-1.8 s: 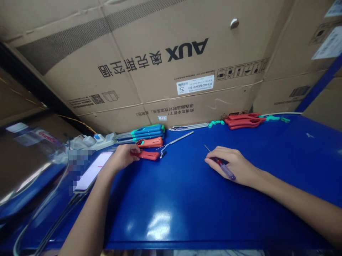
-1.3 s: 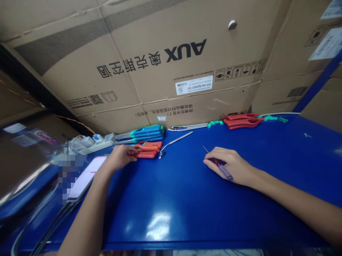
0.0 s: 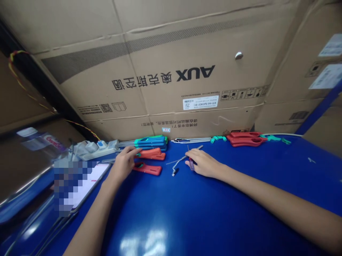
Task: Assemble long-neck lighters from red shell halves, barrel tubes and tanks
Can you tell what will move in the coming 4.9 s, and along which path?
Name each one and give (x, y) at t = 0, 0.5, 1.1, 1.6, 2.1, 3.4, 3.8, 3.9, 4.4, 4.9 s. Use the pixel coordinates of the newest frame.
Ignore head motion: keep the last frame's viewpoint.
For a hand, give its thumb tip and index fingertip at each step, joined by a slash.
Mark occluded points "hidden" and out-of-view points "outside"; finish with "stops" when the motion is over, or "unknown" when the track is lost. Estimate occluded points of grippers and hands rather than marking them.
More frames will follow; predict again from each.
small purple-handled screwdriver: (190, 160) (201, 166) (168, 160) (168, 163) (168, 164) (169, 162) (188, 159) (204, 161) (215, 172) (214, 172)
metal barrel tube with wires: (187, 156) (197, 155) (198, 161) stops
smartphone with lit screen: (87, 185) (87, 185) (87, 185) (87, 185) (87, 185) (87, 185) (76, 192) (73, 194) (53, 206) (66, 196)
left hand: (133, 154)/(142, 150) (141, 151)/(148, 149) (144, 151)/(148, 152) (146, 155)/(146, 156) (146, 158)/(144, 158) (138, 151)/(138, 152) unknown
right hand: (187, 162)/(185, 159) (198, 164)/(194, 161) (167, 157)/(163, 158) (167, 159)/(161, 160) (169, 160)/(160, 161) (170, 159)/(161, 159) (188, 155)/(180, 154) (201, 159)/(193, 157) (214, 166)/(206, 166) (214, 169)/(208, 172)

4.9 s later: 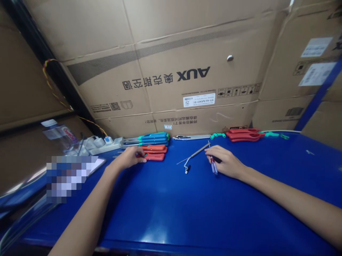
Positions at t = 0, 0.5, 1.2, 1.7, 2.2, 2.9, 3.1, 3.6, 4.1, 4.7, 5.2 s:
small purple-handled screwdriver: (212, 161) (212, 161) (212, 161) (212, 161) (211, 161) (212, 161) (211, 162) (212, 161) (212, 161) (211, 162) (219, 153)
left hand: (145, 160)/(144, 157) (148, 155)/(144, 155) (142, 152)/(142, 150) (143, 150)/(144, 148) (145, 149)/(146, 148) (145, 149)/(147, 149) (145, 149)/(146, 148) (146, 149)/(146, 147) (147, 160)/(142, 159) (150, 159)/(144, 161) (153, 151)/(150, 152)
right hand: (212, 158)/(206, 161) (212, 158)/(205, 159) (212, 158)/(205, 158) (212, 158)/(205, 158) (211, 158)/(204, 158) (212, 158)/(204, 158) (212, 158)/(204, 158) (212, 158)/(204, 158) (212, 158)/(205, 158) (212, 158)/(205, 158) (218, 152)/(211, 152)

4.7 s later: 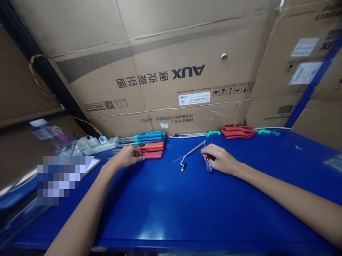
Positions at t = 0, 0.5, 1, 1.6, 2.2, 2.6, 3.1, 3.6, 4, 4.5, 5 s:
small purple-handled screwdriver: (207, 159) (214, 150) (231, 140) (236, 139) (234, 141) (241, 137) (236, 143) (242, 151) (232, 150) (223, 156) (223, 160)
metal barrel tube with wires: (193, 150) (193, 150) (193, 150) (195, 151) (196, 150) (200, 147) stops
red shell half: hidden hidden hidden hidden hidden hidden (232, 139) (214, 176) (195, 175) (185, 168) (185, 166)
red shell half: hidden hidden hidden hidden hidden hidden (233, 142) (214, 180) (196, 178) (185, 171) (185, 169)
left hand: (146, 158)/(141, 160) (150, 150)/(147, 150) (170, 160)/(170, 159) (188, 169)/(189, 161) (182, 163)/(180, 159) (184, 157)/(184, 156) (183, 158)/(185, 156) (200, 184)/(202, 163) (192, 187)/(190, 170) (192, 174)/(190, 165) (192, 173)/(188, 168)
right hand: (207, 155)/(201, 155) (213, 149)/(207, 150) (224, 136)/(222, 138) (234, 138)/(232, 133) (232, 138)/(230, 131) (238, 136)/(239, 135) (232, 143)/(235, 144) (226, 147)/(225, 151) (220, 150)/(223, 154) (219, 161)/(219, 159) (217, 164)/(220, 162)

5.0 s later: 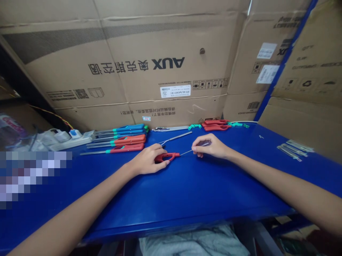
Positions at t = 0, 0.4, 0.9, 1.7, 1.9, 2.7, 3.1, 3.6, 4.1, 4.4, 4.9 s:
small purple-handled screwdriver: (196, 147) (196, 147) (197, 150) (200, 150) (200, 149) (200, 149) (200, 148) (201, 147) (201, 147) (202, 145) (203, 143)
red shell half: (163, 156) (164, 157) (165, 158) (169, 161) (169, 159) (165, 150) (163, 147) (162, 147) (164, 150) (161, 145) (178, 160)
red shell half: (163, 159) (163, 159) (164, 161) (168, 164) (169, 163) (171, 161) (172, 158) (173, 156) (174, 152) (174, 151) (177, 146)
left hand: (169, 162)/(167, 158) (170, 162)/(168, 158) (170, 164)/(168, 160) (173, 166)/(172, 161) (173, 164)/(172, 159) (167, 156)/(168, 149) (166, 153)/(165, 143) (166, 153)/(164, 144) (165, 151)/(166, 150) (160, 145)/(163, 142) (174, 162)/(176, 159)
right hand: (191, 151)/(194, 150) (190, 151)/(193, 151) (189, 154)/(192, 154) (193, 155)/(196, 157) (194, 155)/(196, 157) (193, 155)/(195, 156) (195, 152)/(197, 155) (196, 151)/(197, 153) (197, 150)/(197, 153) (198, 148)/(198, 151) (200, 145)/(200, 148)

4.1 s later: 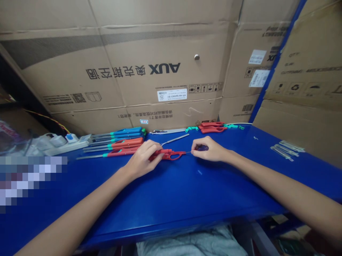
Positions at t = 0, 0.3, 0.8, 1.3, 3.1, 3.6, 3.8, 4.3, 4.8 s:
small purple-handled screwdriver: (198, 149) (199, 148) (199, 145) (199, 145) hidden (257, 122) (250, 123) (226, 127) (220, 130)
red shell half: (160, 153) (157, 148) (174, 163) stops
red shell half: (171, 155) (171, 153) (175, 148) (175, 147) (175, 152) stops
green plastic trigger: hidden hidden hidden hidden (240, 126) (227, 141) (224, 141) (214, 141) (194, 153)
left hand: (162, 154)/(163, 152) (158, 147)/(160, 145) (171, 165)/(173, 162) (161, 157)/(166, 154) (164, 160)/(166, 159) stops

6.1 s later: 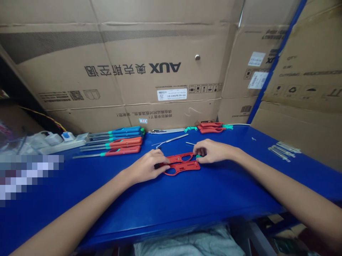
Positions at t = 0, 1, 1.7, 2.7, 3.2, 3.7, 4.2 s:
red shell half: (182, 168) (175, 171) stops
red shell half: (177, 159) (169, 163) (182, 164) (175, 159) (169, 162) stops
green plastic trigger: (197, 156) (176, 161) (171, 159) (181, 161) (175, 160) (174, 159) (175, 163)
left hand: (169, 167)/(171, 166) (174, 166)/(177, 161) (178, 169)/(169, 168) (174, 164)/(177, 163) (168, 160)/(171, 160) (171, 162)/(171, 161) (170, 163)/(171, 163)
right hand: (198, 160)/(197, 159) (176, 165)/(172, 156) (174, 165)/(172, 164) (179, 146)/(181, 167) (176, 159)/(176, 165) (175, 158)/(176, 161) (180, 165)/(177, 166)

